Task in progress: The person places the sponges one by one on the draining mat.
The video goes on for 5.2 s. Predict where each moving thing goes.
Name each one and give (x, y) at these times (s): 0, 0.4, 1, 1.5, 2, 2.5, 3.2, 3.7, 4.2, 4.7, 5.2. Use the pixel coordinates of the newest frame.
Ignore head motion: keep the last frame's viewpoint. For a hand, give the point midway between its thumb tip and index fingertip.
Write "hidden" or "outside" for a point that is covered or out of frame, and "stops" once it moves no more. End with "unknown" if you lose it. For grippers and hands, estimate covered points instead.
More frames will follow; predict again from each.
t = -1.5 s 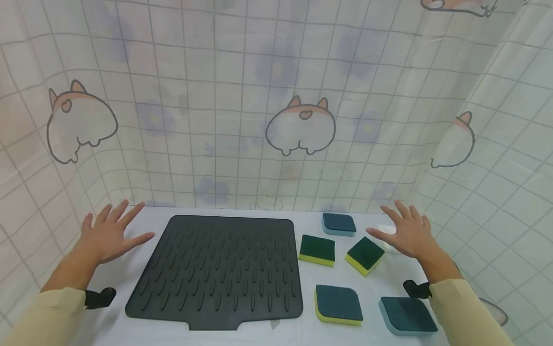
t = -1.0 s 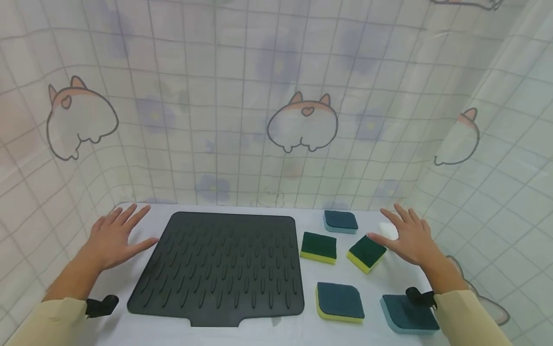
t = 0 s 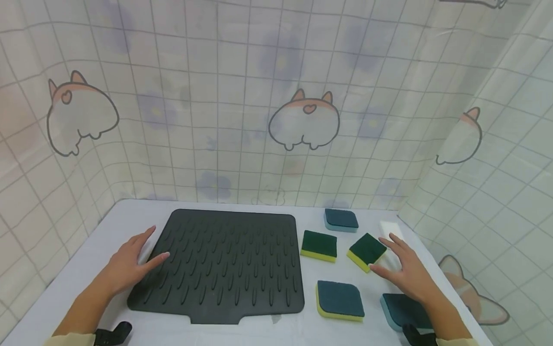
blue sponge with dark teal scouring top: (403, 313) (403, 313) (403, 313) (403, 313) (403, 313) (403, 313) (409, 310) (410, 309) (410, 310) (408, 307) (403, 299)
left hand: (164, 237) (166, 246) (162, 246) (158, 249) (157, 250) (155, 253) stops
right hand: (371, 248) (375, 261) (382, 275) (391, 286) (396, 292) (398, 297) (402, 299) (403, 300) (403, 300) (403, 299) (399, 291)

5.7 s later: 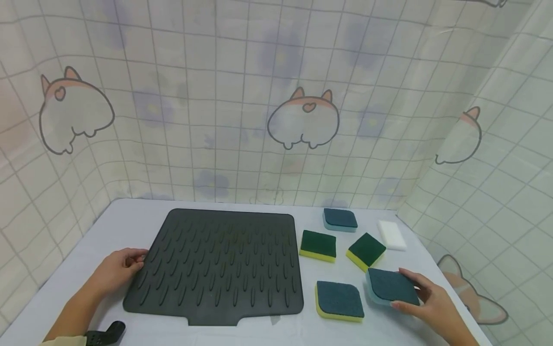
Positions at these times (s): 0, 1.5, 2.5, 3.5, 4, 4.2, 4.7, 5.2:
blue sponge with dark teal scouring top: (392, 287) (355, 266) (331, 262) (313, 263) (304, 265) (299, 267) (289, 268) (280, 271)
right hand: (388, 278) (353, 258) (331, 254) (315, 255) (306, 257) (301, 258) (291, 259) (281, 261)

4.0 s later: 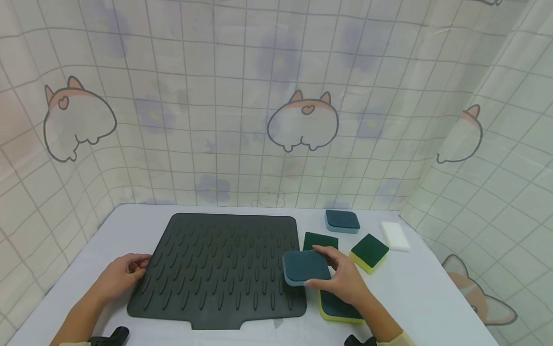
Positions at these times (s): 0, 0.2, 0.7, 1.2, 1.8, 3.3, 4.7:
blue sponge with dark teal scouring top: (306, 267) (301, 269) (291, 271) (282, 273) (272, 274) (246, 274) (226, 272)
right hand: (308, 259) (303, 260) (293, 261) (283, 264) (274, 264) (250, 264) (230, 262)

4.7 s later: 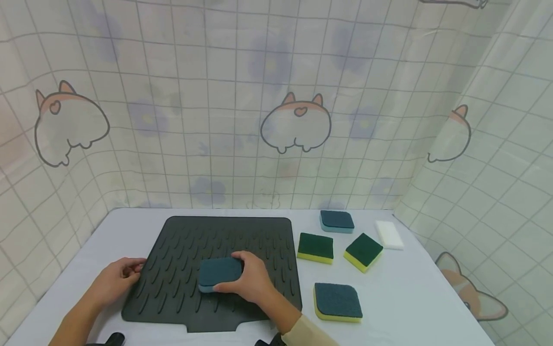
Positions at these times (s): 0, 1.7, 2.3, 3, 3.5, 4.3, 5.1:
blue sponge with dark teal scouring top: (221, 274) (194, 272) (194, 272) (200, 274) (195, 276) (183, 276) (177, 275)
right hand: (225, 264) (201, 263) (204, 266) (212, 273) (206, 275) (195, 279) (189, 280)

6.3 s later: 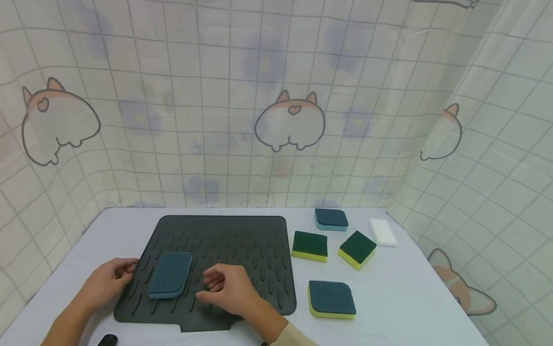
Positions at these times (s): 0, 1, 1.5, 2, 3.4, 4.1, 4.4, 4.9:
right hand: (203, 281) (234, 275) (251, 275) (273, 276) (317, 285) (329, 284) (330, 288) (330, 290)

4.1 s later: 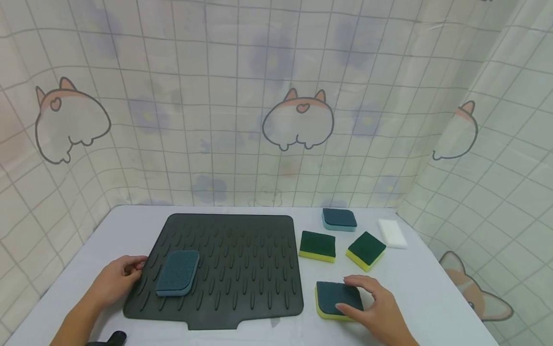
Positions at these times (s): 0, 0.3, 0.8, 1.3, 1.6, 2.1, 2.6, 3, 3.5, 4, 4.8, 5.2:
yellow sponge with dark teal scouring top: (338, 301) (338, 301) (339, 300) (339, 300) (337, 297) (331, 293) (323, 289) (315, 286) (300, 283) (286, 280) (268, 276) (260, 274)
right hand: (337, 286) (338, 290) (338, 292) (338, 291) (338, 288) (332, 284) (325, 280) (318, 277) (304, 275) (290, 272) (272, 267) (265, 265)

